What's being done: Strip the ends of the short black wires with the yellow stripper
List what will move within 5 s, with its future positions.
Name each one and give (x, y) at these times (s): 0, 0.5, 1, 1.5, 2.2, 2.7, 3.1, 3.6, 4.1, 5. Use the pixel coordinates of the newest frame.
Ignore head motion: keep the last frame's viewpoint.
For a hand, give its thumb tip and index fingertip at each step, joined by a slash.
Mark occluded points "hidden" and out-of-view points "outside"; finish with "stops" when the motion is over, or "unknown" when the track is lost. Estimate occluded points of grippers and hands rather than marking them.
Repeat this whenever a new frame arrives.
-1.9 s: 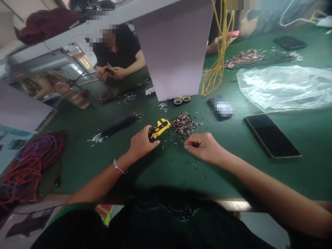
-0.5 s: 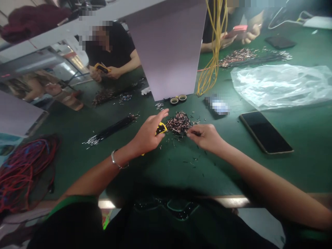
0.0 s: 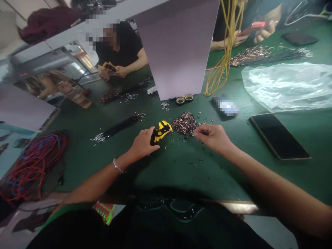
yellow and black wire stripper: (159, 133) (159, 135) (159, 136) (164, 136) (170, 138) (172, 140) (172, 140) (169, 137) (164, 135) (174, 141)
small bunch of short black wires: (203, 133) (202, 136) (202, 139) (199, 148) (200, 153) (199, 153) (199, 154) (199, 151) (201, 146) (195, 156)
right hand: (195, 134)/(195, 137) (194, 134)/(194, 136) (194, 134)/(195, 138) (190, 140)/(192, 144) (190, 144)/(192, 148) (189, 145)/(192, 148) (188, 145)/(191, 149) (188, 143)/(191, 146) (190, 136)/(194, 141) (182, 146)/(188, 151)

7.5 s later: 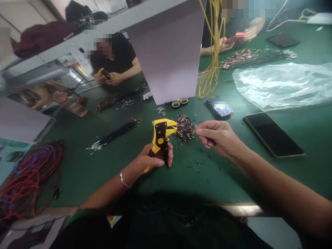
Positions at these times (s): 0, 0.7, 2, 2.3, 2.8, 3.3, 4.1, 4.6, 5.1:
yellow and black wire stripper: (160, 140) (164, 144) (165, 147) (164, 144) (156, 137) (152, 132) (155, 132) (159, 136) (161, 139)
small bunch of short black wires: (206, 138) (204, 140) (201, 143) (202, 145) (204, 142) (193, 153) (199, 144) (200, 144) (200, 150)
left hand: (164, 165)/(171, 148) (166, 168)/(175, 153) (171, 169)/(171, 162) (170, 162)/(168, 157) (164, 159)/(166, 148) (160, 153)/(165, 139) (161, 153)/(165, 136) (163, 157)/(167, 140) (163, 162)/(170, 144)
right hand: (194, 131)/(197, 133) (192, 133)/(194, 137) (190, 137)/(192, 139) (188, 138)/(190, 140) (190, 135)/(192, 138) (184, 149)/(186, 151) (188, 138)/(192, 141) (191, 138)/(193, 141) (191, 146)/(193, 148)

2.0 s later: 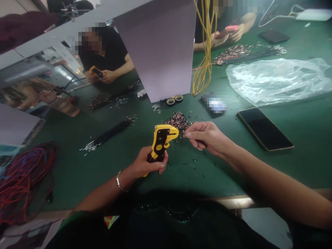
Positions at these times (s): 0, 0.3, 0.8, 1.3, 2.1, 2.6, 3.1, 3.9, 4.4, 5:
yellow and black wire stripper: (160, 145) (159, 142) (151, 136) (146, 131) (150, 130) (153, 134) (156, 137) (162, 142) (162, 143) (164, 145)
small bunch of short black wires: (196, 140) (197, 142) (198, 139) (189, 150) (194, 141) (195, 141) (195, 147) (193, 151) stops
left hand: (167, 167)/(166, 160) (166, 161)/(163, 156) (159, 158)/(161, 146) (154, 152)/(160, 138) (156, 152)/(160, 134) (159, 156)/(162, 138) (158, 161)/(165, 142) (164, 165)/(169, 149) (166, 166)/(170, 150) (168, 166)/(169, 155)
right hand: (184, 134)/(187, 137) (183, 136)/(185, 138) (185, 133)/(187, 135) (179, 146)/(181, 149) (183, 136)/(187, 139) (186, 135)/(188, 138) (185, 143)/(188, 145) (184, 148)/(186, 151) stops

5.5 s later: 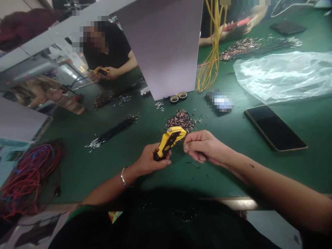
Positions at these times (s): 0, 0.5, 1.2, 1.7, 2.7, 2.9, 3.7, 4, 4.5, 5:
yellow and black wire stripper: (167, 144) (167, 142) (161, 139) (160, 139) (164, 144) (162, 142) (166, 145) (166, 146) (165, 146) (160, 143)
small bunch of short black wires: (196, 151) (196, 152) (200, 145) (201, 145) (193, 152) (194, 151) (200, 142) (200, 142) (200, 142) (196, 139)
left hand: (171, 163)/(168, 157) (172, 164)/(173, 151) (165, 161)/(171, 145) (165, 161)/(170, 144) (172, 161)/(167, 158) (171, 162)/(171, 152) (167, 168)/(175, 154) (169, 170)/(174, 158) (171, 167)/(170, 160) (169, 165)/(170, 155)
right hand: (185, 149)/(186, 151) (184, 149)/(186, 150) (188, 142)/(190, 144) (190, 141)/(192, 144) (185, 150)/(186, 152) (185, 147)/(187, 150) (187, 139)/(191, 141) (187, 139)/(190, 141) (185, 139)/(188, 139) (187, 137)/(188, 138)

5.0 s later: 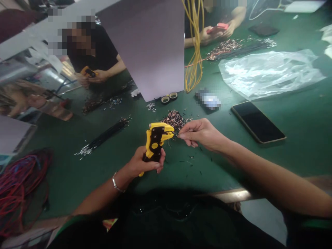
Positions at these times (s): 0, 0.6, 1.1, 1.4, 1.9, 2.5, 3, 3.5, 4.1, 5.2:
yellow and black wire stripper: (155, 145) (148, 139) (148, 137) (143, 134) (147, 134) (151, 136) (154, 140) (160, 144) (162, 144) (163, 145)
small bunch of short black wires: (190, 139) (193, 138) (186, 152) (188, 148) (185, 152) (188, 145) (188, 146) (187, 150) (183, 153) (180, 155)
left hand: (164, 166)/(165, 156) (155, 159)/(159, 144) (157, 158)/(162, 143) (154, 153)/(157, 140) (156, 156)/(163, 143) (155, 156)/(161, 138) (158, 162)/(165, 143) (165, 166)/(171, 149) (168, 165)/(170, 154) (170, 161)/(166, 157)
right hand: (180, 137)/(182, 138) (182, 135)/(185, 137) (176, 152)/(179, 153) (178, 147)/(181, 148) (176, 151)/(179, 152) (178, 142)/(181, 144) (178, 142)/(181, 145) (176, 145)/(181, 149) (173, 147)/(178, 152) (168, 149)/(174, 155)

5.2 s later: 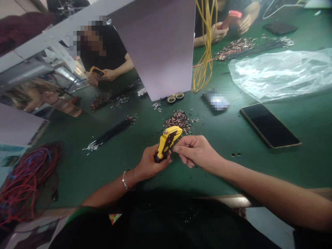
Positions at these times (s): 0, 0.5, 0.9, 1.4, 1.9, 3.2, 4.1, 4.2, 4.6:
yellow and black wire stripper: (166, 144) (161, 141) (159, 141) (161, 143) (163, 146) (159, 142) (152, 133) stops
small bunch of short black wires: (184, 155) (185, 150) (190, 139) (194, 138) (193, 140) (196, 137) (186, 146) (186, 146) (189, 139)
left hand: (173, 160)/(169, 157) (172, 159)/(171, 148) (164, 161)/(169, 148) (163, 165)/(171, 153) (167, 167)/(171, 158) (166, 163)/(170, 152) (161, 154)/(167, 142) (161, 154)/(166, 142) (160, 152)/(164, 135)
right hand: (172, 149)/(178, 154) (176, 144)/(178, 148) (180, 137)/(181, 138) (182, 136)/(186, 135) (181, 137)/(184, 137) (183, 132)/(187, 133) (176, 147)/(179, 148) (177, 146)/(180, 148) (178, 138)/(183, 139)

